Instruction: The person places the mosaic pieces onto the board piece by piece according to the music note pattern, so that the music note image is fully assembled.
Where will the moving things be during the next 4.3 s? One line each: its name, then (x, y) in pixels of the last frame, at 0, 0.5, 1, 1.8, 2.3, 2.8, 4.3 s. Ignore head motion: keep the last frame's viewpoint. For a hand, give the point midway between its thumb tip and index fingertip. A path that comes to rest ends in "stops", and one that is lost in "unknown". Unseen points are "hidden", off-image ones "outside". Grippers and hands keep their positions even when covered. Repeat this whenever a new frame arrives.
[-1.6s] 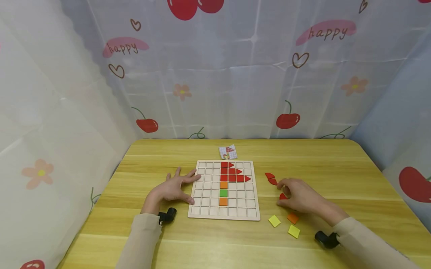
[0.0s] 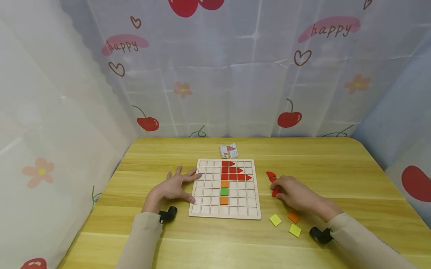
red quarter-circle tile: (275, 193) (264, 190) (243, 198) (224, 209) stops
right hand: (275, 193) (264, 191) (242, 199) (223, 210) (222, 211) (226, 207) (275, 215)

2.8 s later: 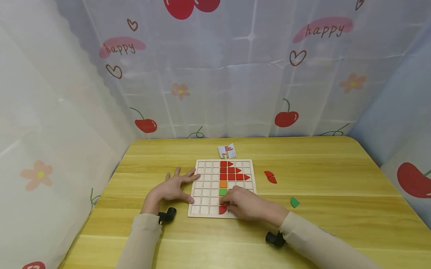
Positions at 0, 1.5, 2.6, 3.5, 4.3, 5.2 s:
yellow square tile: (274, 219) (274, 219) (271, 218) (248, 203) (220, 200) (214, 208)
right hand: (225, 207) (274, 213) (274, 218) (251, 204) (224, 203) (217, 209)

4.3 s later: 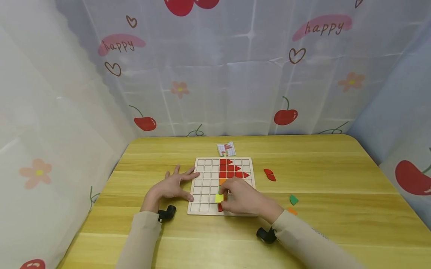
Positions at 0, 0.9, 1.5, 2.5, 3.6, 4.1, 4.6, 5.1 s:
yellow square tile: (220, 198) (213, 206) stops
yellow square tile: (293, 225) (293, 225) (293, 225) (293, 225) (293, 225) (285, 221) (270, 207) (257, 197)
right hand: (224, 200) (217, 207) (218, 208) (259, 211) (292, 225) (285, 223) (270, 209) (258, 198)

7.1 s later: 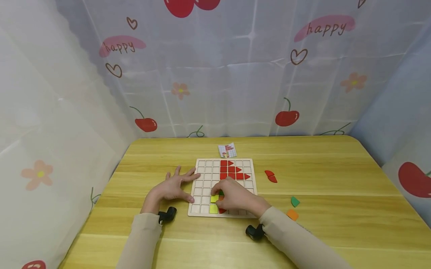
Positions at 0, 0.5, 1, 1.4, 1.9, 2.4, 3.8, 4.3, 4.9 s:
orange square tile: (292, 214) (292, 214) (292, 214) (292, 214) (292, 214) (292, 214) (279, 206) (265, 198) (244, 194)
right hand: (216, 200) (215, 200) (217, 199) (233, 197) (262, 200) (281, 210) (280, 206) (267, 198) (246, 195)

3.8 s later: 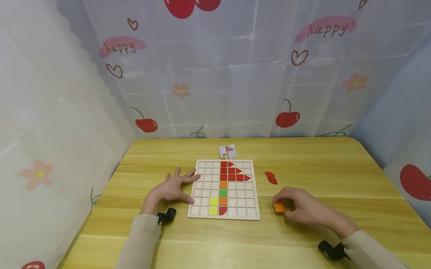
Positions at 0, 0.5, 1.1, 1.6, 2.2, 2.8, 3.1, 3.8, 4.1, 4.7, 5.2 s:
orange square tile: (279, 208) (265, 200) (244, 195) (228, 195) (208, 200) (205, 201) stops
right hand: (280, 207) (267, 200) (246, 197) (229, 196) (210, 201) (208, 203) (206, 202) (224, 198) (237, 193) (260, 182) (272, 181)

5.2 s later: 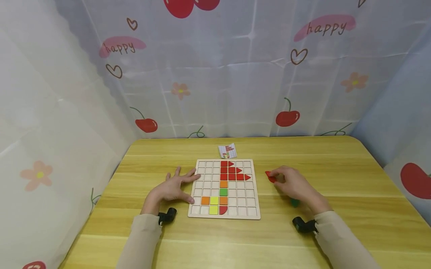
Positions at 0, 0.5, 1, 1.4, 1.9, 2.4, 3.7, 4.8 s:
red quarter-circle tile: (272, 179) (273, 183) (269, 189) (267, 188) (259, 185) (238, 182) (207, 191) (206, 192)
right hand: (272, 180) (272, 186) (270, 191) (269, 188) (262, 185) (240, 183) (209, 190) (215, 190)

